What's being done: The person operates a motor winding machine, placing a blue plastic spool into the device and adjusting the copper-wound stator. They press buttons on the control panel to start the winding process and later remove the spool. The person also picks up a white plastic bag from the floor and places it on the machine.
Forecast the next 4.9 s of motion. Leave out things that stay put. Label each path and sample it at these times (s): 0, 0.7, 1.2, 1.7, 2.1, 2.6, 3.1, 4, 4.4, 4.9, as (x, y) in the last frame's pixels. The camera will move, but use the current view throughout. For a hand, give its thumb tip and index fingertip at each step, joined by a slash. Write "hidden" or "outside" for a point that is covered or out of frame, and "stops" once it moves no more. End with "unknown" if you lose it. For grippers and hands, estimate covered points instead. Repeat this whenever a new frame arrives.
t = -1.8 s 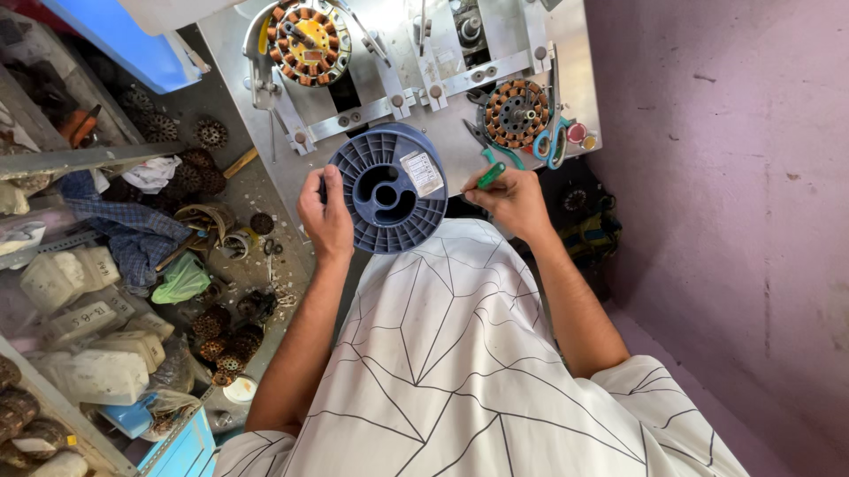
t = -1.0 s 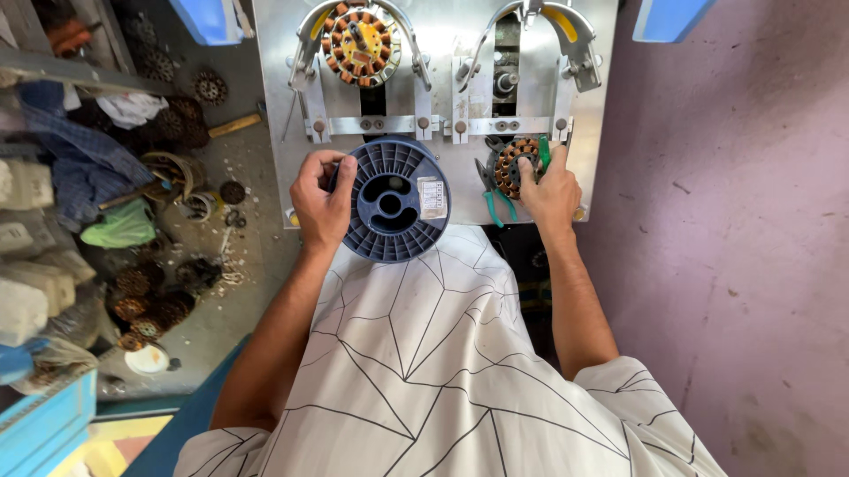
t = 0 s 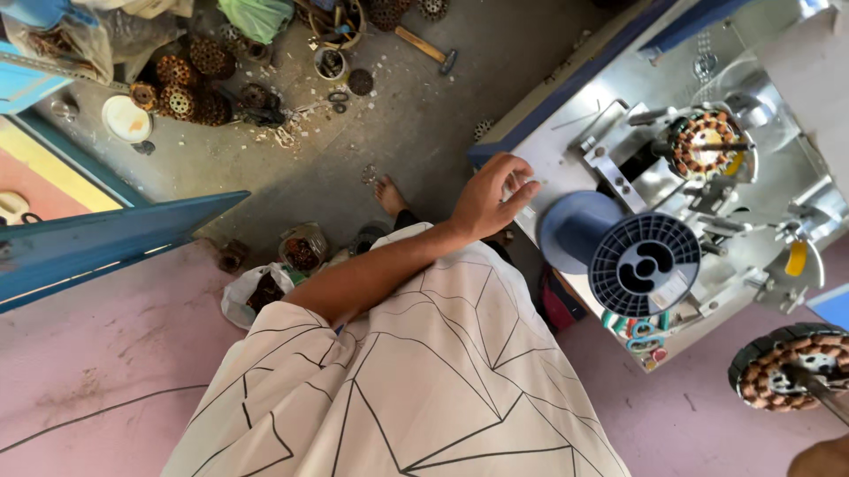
green-handled screwdriver: (654, 245) (498, 86) (400, 74) (388, 114) (388, 107) (390, 72) (384, 95) outside (372, 98) (453, 203)
dark copper-wound stator: (793, 368) (475, 120) (401, 91) (390, 126) (389, 118) (391, 80) stops
left hand: (538, 187)/(529, 174) (373, 164)/(367, 158) (354, 170)/(326, 168) (357, 173)/(322, 172) (339, 173)/(320, 167) (331, 164)/(317, 156) (335, 169)/(319, 162) (267, 174)/(260, 177) (237, 155)/(232, 156) (264, 164)/(261, 151)
right hand: (823, 370)/(843, 373) (490, 97)/(507, 91) (397, 81)/(403, 67) (389, 121)/(392, 108) (387, 112)/(392, 101) (388, 80)/(395, 65) (381, 98)/(387, 96) outside (359, 91)/(368, 112) (444, 188)/(442, 204)

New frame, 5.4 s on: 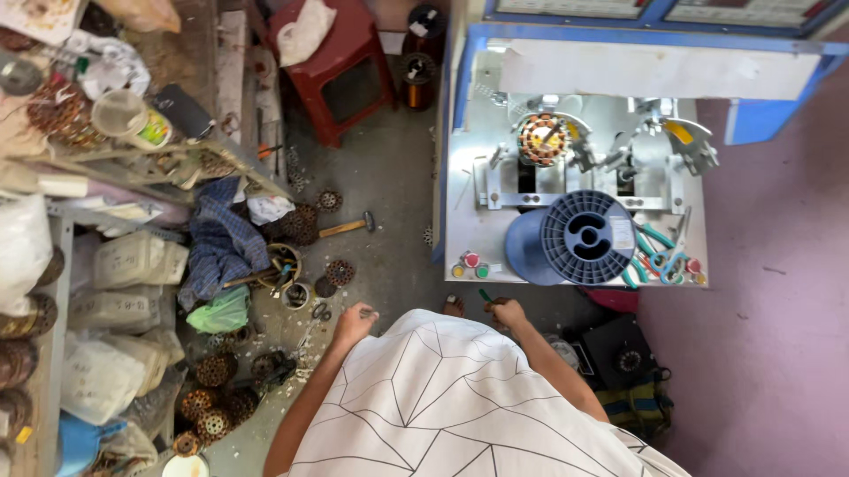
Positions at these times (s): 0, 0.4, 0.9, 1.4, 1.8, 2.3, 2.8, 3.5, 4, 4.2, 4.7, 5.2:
green-handled screwdriver: (486, 295) (535, 304) (572, 297) (612, 289) (617, 231) (635, 205) (621, 193) (615, 186) (613, 191) (609, 189) (621, 214) hidden
left hand: (381, 312)/(372, 306) (394, 309)/(384, 311) (402, 259)/(396, 265) (422, 281)/(411, 287) (470, 290)/(463, 290) (478, 317)/(470, 321) (469, 296)/(463, 294) (450, 317)/(444, 319) (444, 280)/(444, 285) (451, 270)/(450, 273) (521, 205)/(515, 203) (609, 202)/(601, 175)
right hand: (481, 301)/(481, 304) (525, 303)/(525, 310) (573, 295)/(565, 303) (604, 278)/(605, 288) (612, 240)/(622, 248) (622, 203)/(624, 197) (612, 195)/(611, 188) (607, 191)/(604, 186) (604, 193)/(602, 189) (599, 193)/(597, 190) (611, 222)/(610, 219) (593, 232)/(600, 232)

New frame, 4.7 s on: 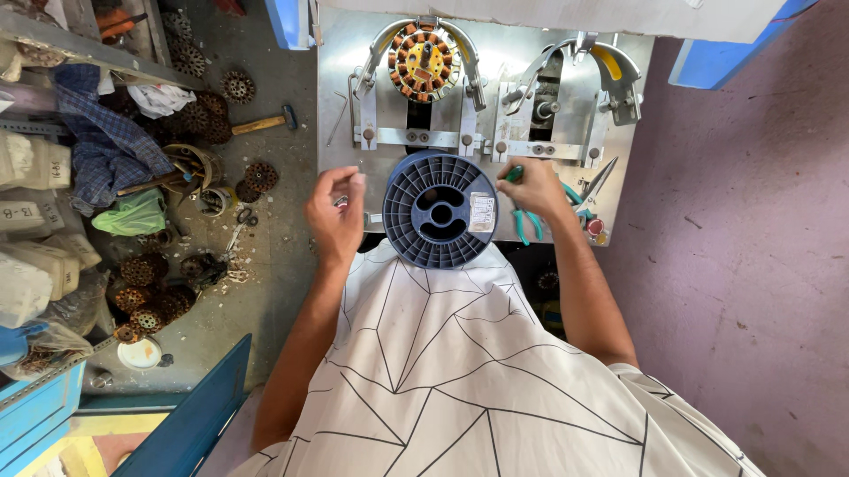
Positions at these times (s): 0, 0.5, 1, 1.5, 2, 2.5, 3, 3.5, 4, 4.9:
copper-wound stator with yellow centre: (423, 61) (423, 61) (423, 61) (423, 61) (425, 84) (424, 82) (425, 72) (424, 66) stops
left hand: (359, 177)/(355, 171) (457, 187)/(451, 152) (456, 195)/(452, 161) (394, 143)/(386, 116) (412, 124)/(418, 98) (425, 124)/(421, 94) (427, 115)/(419, 89) (431, 106)/(422, 85) (431, 102)/(425, 78) (429, 143)/(420, 121)
right hand: (499, 182)/(501, 177) (482, 189)/(493, 188) (495, 164)/(499, 165) (436, 192)/(447, 168) (432, 197)/(448, 173) (439, 188)/(459, 165) (440, 189)/(461, 167) (446, 190)/(470, 165) (440, 190)/(465, 161) (431, 197)/(452, 165)

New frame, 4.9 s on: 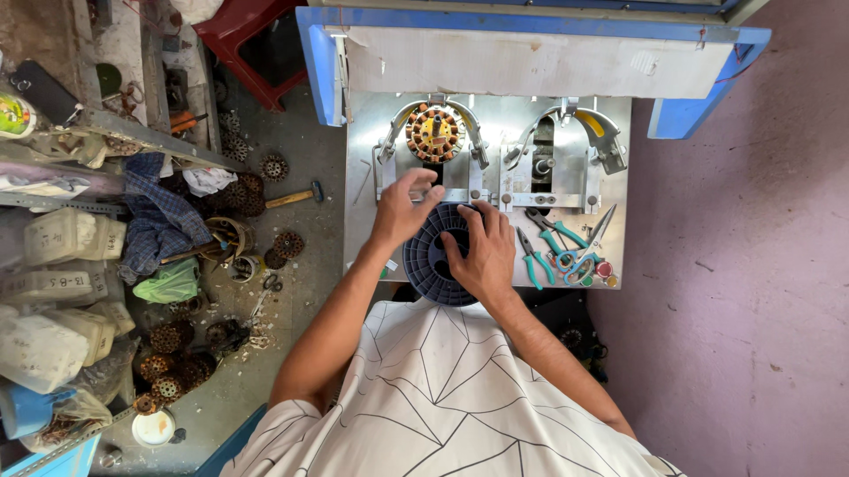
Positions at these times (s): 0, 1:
left hand: (441, 193)/(433, 176) (420, 235)/(410, 211)
right hand: (445, 237)/(461, 208) (486, 231)/(493, 221)

